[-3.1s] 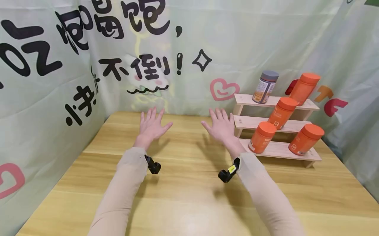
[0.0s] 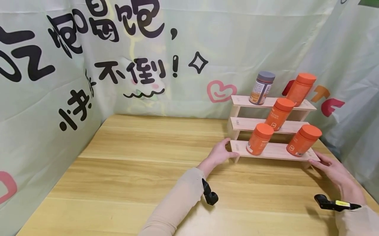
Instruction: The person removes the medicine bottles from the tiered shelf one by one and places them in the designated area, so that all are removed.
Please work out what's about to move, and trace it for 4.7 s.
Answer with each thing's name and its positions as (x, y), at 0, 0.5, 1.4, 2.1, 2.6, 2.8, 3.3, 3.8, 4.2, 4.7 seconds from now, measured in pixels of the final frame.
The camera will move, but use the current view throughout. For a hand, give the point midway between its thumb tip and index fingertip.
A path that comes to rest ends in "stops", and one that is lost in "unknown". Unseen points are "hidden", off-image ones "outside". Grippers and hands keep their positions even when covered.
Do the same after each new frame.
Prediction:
three-tier wooden shelf: (272, 128) (264, 128) (244, 130) (226, 131) (214, 131) (211, 131) (208, 131) stops
orange medicine bottle: (301, 90) (295, 90) (272, 91) (251, 90) (239, 91) (235, 91) (233, 91) stops
gray-capped medicine bottle: (262, 88) (255, 89) (232, 90) (212, 89) (200, 89) (196, 89) (194, 90) stops
orange medicine bottle: (280, 114) (273, 115) (249, 117) (229, 116) (216, 116) (212, 116) (210, 117) stops
orange medicine bottle: (304, 140) (297, 142) (274, 144) (253, 142) (239, 144) (235, 143) (233, 143) stops
orange medicine bottle: (259, 139) (253, 141) (228, 143) (208, 141) (194, 142) (190, 142) (187, 143) stops
left hand: (238, 147) (232, 148) (209, 150) (190, 150) (177, 150) (173, 150) (170, 151) (170, 151) (170, 151) (167, 152)

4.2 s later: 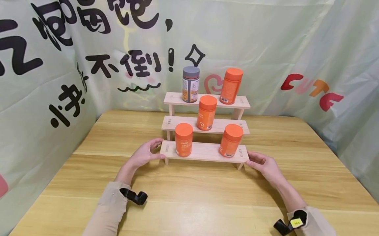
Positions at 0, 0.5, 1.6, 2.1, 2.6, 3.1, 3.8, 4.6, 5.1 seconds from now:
orange medicine bottle: (231, 86) (231, 86) (231, 86) (228, 87) (229, 88) (251, 88) (276, 112) (263, 130) (261, 131)
right hand: (250, 157) (250, 155) (246, 83) (234, 78) (234, 79) (257, 79) (281, 107) (268, 126) (266, 127)

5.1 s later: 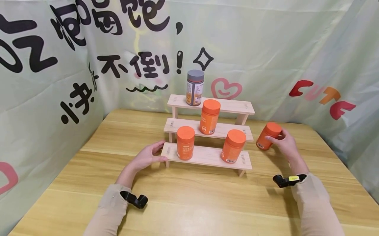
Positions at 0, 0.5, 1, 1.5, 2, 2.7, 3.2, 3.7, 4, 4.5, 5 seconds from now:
gray-capped medicine bottle: (195, 88) (195, 88) (195, 88) (195, 88) (195, 88) (195, 88) (195, 88) (195, 88) (196, 89) (220, 81) (251, 87)
right hand: (273, 133) (280, 134) (293, 122) (286, 97) (253, 82) (215, 74) (202, 76) (198, 77) (200, 78) (225, 69) (258, 75)

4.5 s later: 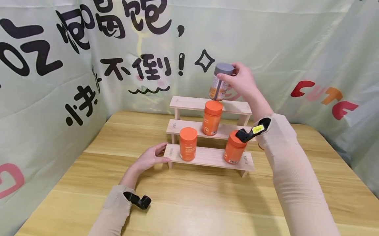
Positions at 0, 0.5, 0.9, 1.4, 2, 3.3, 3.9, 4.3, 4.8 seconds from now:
gray-capped medicine bottle: (221, 82) (252, 88) (281, 98) (306, 113) (302, 133) (291, 139) stops
right hand: (226, 71) (259, 76) (291, 85) (317, 105) (314, 125) (300, 132) (310, 124) (300, 112) (274, 100)

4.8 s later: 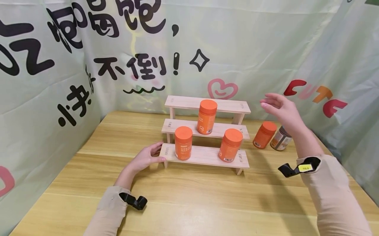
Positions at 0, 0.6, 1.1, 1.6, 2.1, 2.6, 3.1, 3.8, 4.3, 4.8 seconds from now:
orange medicine bottle: (207, 117) (207, 117) (207, 117) (207, 117) (208, 118) (223, 106) (257, 103) (289, 134) (288, 146) (284, 150)
right hand: (267, 99) (235, 98) (217, 107) (210, 110) (212, 110) (229, 98) (266, 94) (301, 126) (296, 141) (293, 143)

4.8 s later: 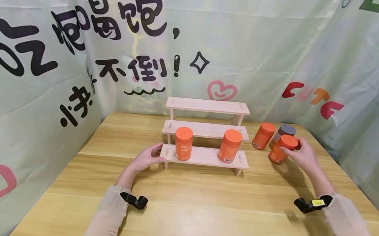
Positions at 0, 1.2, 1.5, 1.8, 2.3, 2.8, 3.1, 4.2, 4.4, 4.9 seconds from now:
orange medicine bottle: (230, 146) (230, 146) (230, 146) (230, 146) (230, 146) (230, 146) (230, 145) (242, 146) (250, 145) (270, 149)
right hand: (291, 144) (300, 134) (300, 127) (290, 123) (265, 122) (246, 131) (239, 135) (249, 137) (258, 137) (278, 141)

